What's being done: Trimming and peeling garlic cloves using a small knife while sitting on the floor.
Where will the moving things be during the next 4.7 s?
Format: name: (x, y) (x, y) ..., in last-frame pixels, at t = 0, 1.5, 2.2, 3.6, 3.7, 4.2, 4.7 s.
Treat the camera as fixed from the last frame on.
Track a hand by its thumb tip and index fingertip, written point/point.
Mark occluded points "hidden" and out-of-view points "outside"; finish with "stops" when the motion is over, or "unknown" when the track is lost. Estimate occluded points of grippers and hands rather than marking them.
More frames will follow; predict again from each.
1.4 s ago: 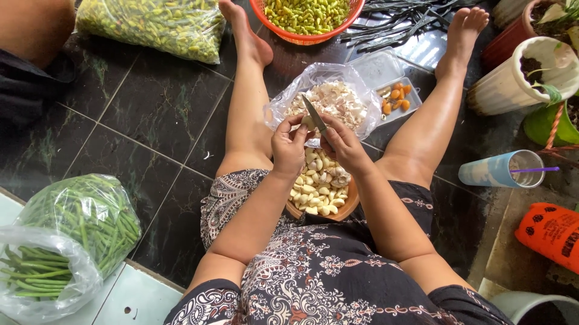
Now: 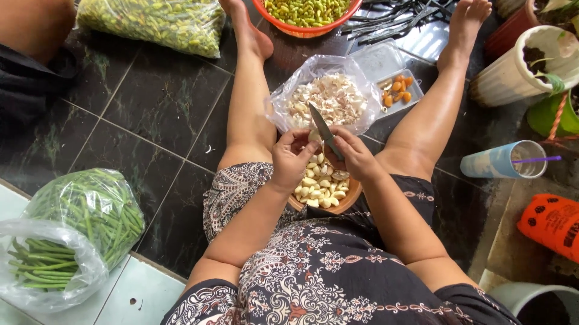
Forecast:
small knife: (323, 127) (326, 130) (344, 87) (323, 134) stops
garlic clove: (314, 137) (314, 139) (310, 152) (314, 142) (313, 139) stops
left hand: (320, 141)/(312, 132) (314, 144)/(315, 127) (311, 156)/(314, 143) (326, 150)/(321, 142) (322, 145)/(317, 138) (319, 140)/(314, 134) (322, 140)/(311, 125)
right hand: (339, 136)/(321, 132) (343, 142)/(329, 131) (353, 105)/(346, 93) (340, 141)/(323, 131) stops

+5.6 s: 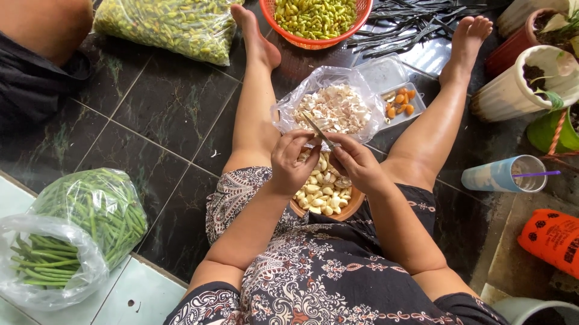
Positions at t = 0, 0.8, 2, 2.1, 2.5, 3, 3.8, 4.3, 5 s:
small knife: (321, 135) (317, 131) (340, 112) (331, 113) (320, 120) (321, 121) (328, 116) (320, 119) (320, 123)
garlic clove: (315, 141) (310, 135) (309, 123) (310, 123) (311, 124) (310, 125) (308, 124) (314, 123) (312, 126)
left hand: (322, 145)/(316, 136) (319, 139)/(312, 133) (314, 127)/(308, 118) (312, 125)/(309, 118) (315, 126)/(315, 123) (314, 128)/(314, 127) (304, 124)/(302, 118) (318, 129)/(312, 118) (316, 133)/(311, 119)
right hand: (338, 148)/(323, 135) (334, 142)/(320, 127) (340, 121)/(341, 114) (340, 120)/(336, 113) (334, 128)/(321, 118) (335, 129)/(323, 121) (339, 125)/(328, 118) (333, 129)/(322, 120) (334, 133)/(323, 122)

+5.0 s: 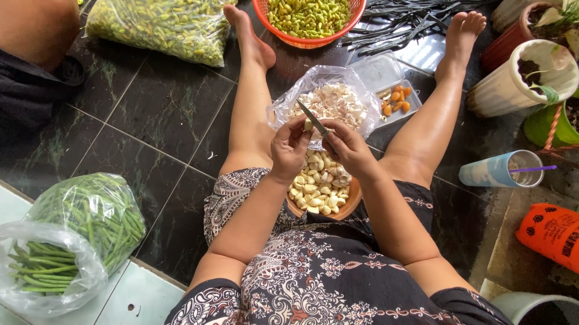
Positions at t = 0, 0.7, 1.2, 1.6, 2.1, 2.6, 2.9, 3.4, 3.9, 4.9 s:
small knife: (316, 122) (317, 121) (325, 115) (333, 96) (332, 98) (332, 115) (327, 98) (341, 94) (335, 107) (320, 121)
garlic clove: (308, 125) (310, 125) (305, 120) (304, 104) (323, 112) (322, 118) (321, 123) (305, 126) (318, 117) (305, 119)
left hand: (312, 132)/(307, 118) (317, 134)/(306, 116) (306, 128)/(296, 114) (301, 109)/(295, 103) (320, 114)/(315, 110) (321, 111)/(317, 112) (319, 110)/(320, 119) (307, 112)/(308, 113) (317, 117)/(312, 116) (312, 115)/(307, 112)
right hand: (330, 132)/(319, 121) (331, 133)/(320, 120) (337, 127)/(328, 116) (341, 107)/(333, 99) (321, 118)/(333, 88) (322, 126)/(329, 90) (327, 126)/(334, 93) (328, 122)/(346, 90) (320, 122)/(335, 95) (335, 127)/(320, 118)

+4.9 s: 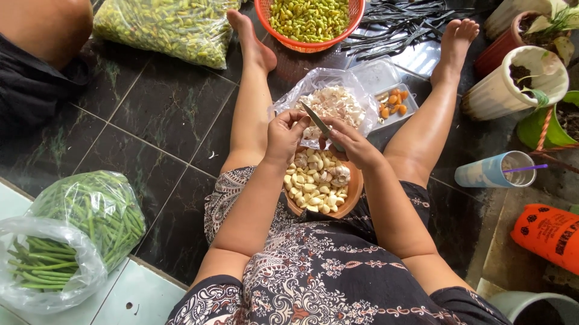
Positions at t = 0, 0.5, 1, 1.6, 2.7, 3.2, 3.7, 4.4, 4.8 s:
small knife: (319, 124) (320, 119) (322, 113) (349, 122) (325, 124) (326, 125) (326, 121) (324, 111) (321, 116)
garlic clove: (305, 122) (306, 118) (309, 119) (321, 155) hidden hidden hidden hidden hidden
left hand: (312, 118)/(307, 115) (305, 117)/(307, 113) (306, 121)/(309, 110) (319, 153)/(330, 141) (309, 117)/(309, 120) (310, 120)/(310, 124) (312, 126)/(313, 122) (307, 118)/(303, 111) (307, 118)/(304, 110)
right hand: (334, 130)/(320, 121) (329, 129)/(322, 118) (329, 129)/(322, 116) (343, 130)/(345, 119) (340, 131)/(326, 115) (340, 132)/(325, 124) (337, 128)/(328, 117) (333, 120)/(324, 112) (334, 122)/(320, 116)

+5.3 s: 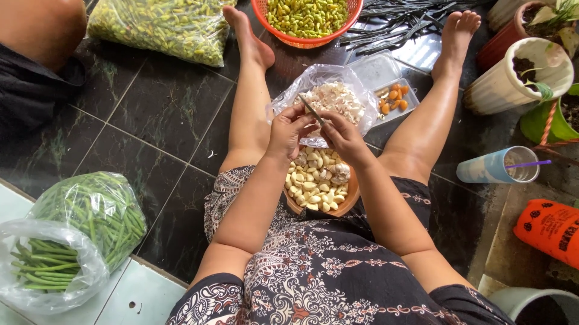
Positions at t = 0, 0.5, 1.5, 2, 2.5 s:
small knife: (315, 114) (326, 100) (315, 112) (333, 108) (315, 115)
right hand: (326, 123)/(316, 113) (338, 114)/(330, 102) (326, 122)/(317, 111) (335, 115)/(328, 107) (327, 118)/(317, 113)

